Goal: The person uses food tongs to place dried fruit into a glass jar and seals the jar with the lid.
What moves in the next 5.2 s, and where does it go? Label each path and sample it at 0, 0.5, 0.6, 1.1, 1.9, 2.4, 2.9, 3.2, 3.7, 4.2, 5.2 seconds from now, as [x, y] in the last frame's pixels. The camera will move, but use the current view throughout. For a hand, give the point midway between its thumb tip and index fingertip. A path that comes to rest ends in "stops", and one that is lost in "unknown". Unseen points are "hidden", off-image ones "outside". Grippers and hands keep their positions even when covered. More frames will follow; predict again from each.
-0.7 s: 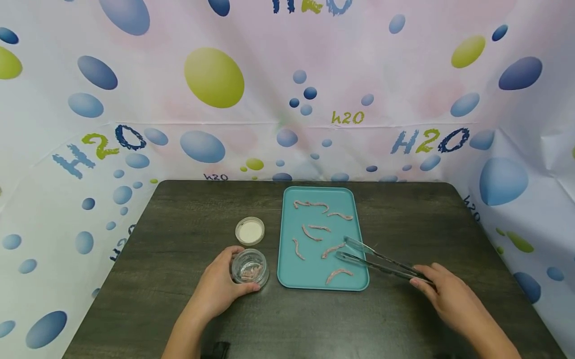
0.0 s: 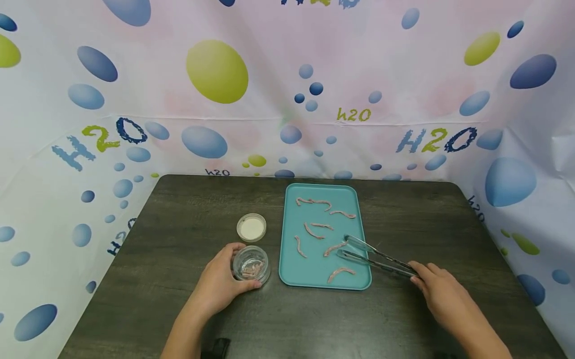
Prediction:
metal food tongs: [380, 259] [379, 255] [379, 255] [382, 256] [383, 250] [366, 251] [335, 249] [315, 254] [291, 261] [293, 256] [324, 239]
pink dried fruit strip: [334, 247] [333, 247] [334, 246] [333, 241] [333, 231] [313, 236] [283, 240] [264, 248] [247, 260] [250, 264] hidden
right hand: [410, 273] [409, 272] [410, 271] [414, 273] [416, 271] [398, 269] [369, 267] [351, 268] [325, 271] [325, 268] [352, 255]

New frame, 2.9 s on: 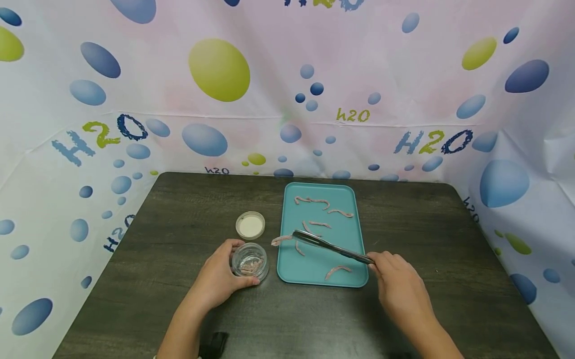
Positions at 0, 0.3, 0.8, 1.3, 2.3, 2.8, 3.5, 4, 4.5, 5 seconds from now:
metal food tongs: [333, 247] [314, 251] [291, 258] [292, 253] [323, 237] [362, 233] [398, 254] [397, 269] [386, 279] [382, 279]
pink dried fruit strip: [282, 238] [263, 246] [247, 257] [249, 261] hidden hidden hidden hidden hidden hidden
right hand: [367, 265] [349, 265] [324, 268] [324, 265] [350, 253] [385, 255] [413, 270] [410, 285] [403, 293] [402, 293]

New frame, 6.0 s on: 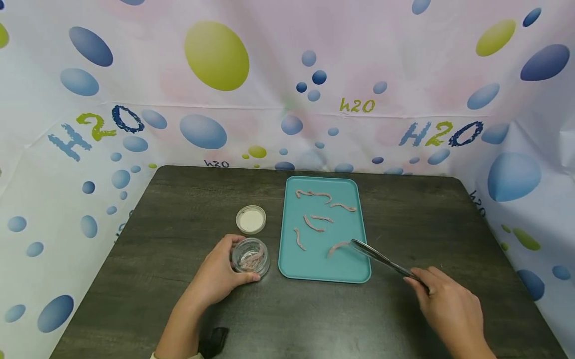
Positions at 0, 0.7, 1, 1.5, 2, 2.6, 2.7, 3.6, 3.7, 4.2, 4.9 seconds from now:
metal food tongs: [387, 261] [355, 246] [335, 243] [304, 243] [289, 247] [280, 256] [280, 256] [282, 253] [282, 250] [306, 239] [323, 252]
arched pink dried fruit strip: [339, 245] [307, 231] [287, 231] [260, 236] [248, 243] [244, 252] [244, 254] hidden hidden hidden hidden
right hand: [405, 281] [374, 261] [357, 258] [328, 255] [314, 258] [304, 263] [303, 264] [302, 260] [304, 258] [322, 252] [337, 266]

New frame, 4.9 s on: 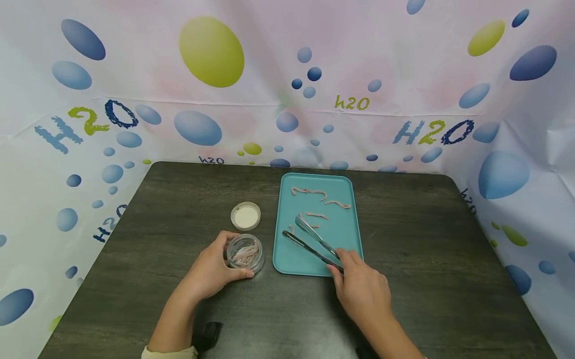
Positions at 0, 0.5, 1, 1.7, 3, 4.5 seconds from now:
metal food tongs: [317, 248] [319, 254] [322, 254] [329, 248] [285, 264] [303, 248]
wavy pink dried fruit strip: [291, 229] [291, 229] [293, 233] [299, 228] [248, 244] hidden
right hand: [331, 262] [334, 269] [339, 272] [344, 267] [305, 279] [319, 261]

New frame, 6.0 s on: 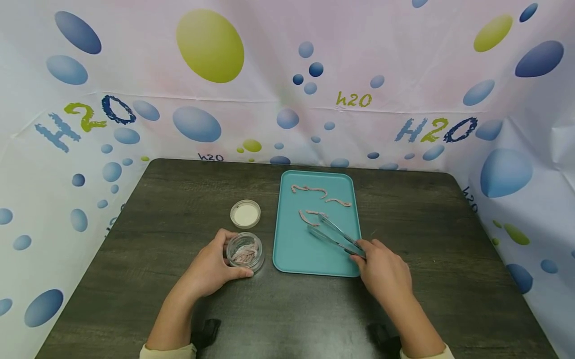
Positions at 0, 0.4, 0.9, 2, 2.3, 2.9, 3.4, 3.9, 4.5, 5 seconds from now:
metal food tongs: [341, 237] [340, 238] [338, 238] [328, 237] [312, 243] [289, 264] [287, 266] [284, 268] stops
curved pink dried fruit strip: [305, 220] [305, 220] [305, 219] [291, 211] [274, 217] [247, 242] [246, 247] [248, 247] [242, 251] [248, 253]
right hand: [355, 254] [354, 254] [354, 254] [346, 253] [334, 258] [311, 279] [309, 279] [306, 282] stops

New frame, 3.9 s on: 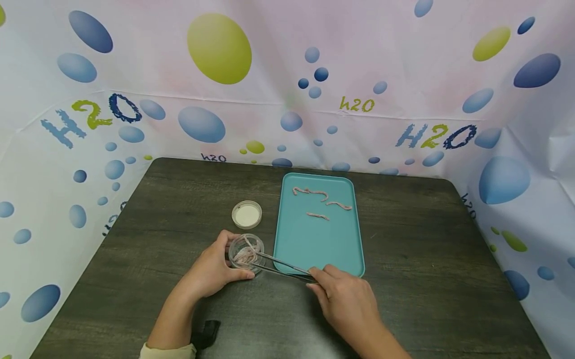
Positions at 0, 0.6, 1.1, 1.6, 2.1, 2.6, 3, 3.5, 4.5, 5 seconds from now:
metal food tongs: [286, 268] [284, 270] [284, 270] [280, 270] [292, 255] [308, 241] [323, 227] [336, 218] [347, 227] [347, 229]
right hand: [308, 282] [306, 282] [307, 285] [301, 281] [309, 269] [325, 254] [338, 242] [350, 232] [362, 240] [363, 242]

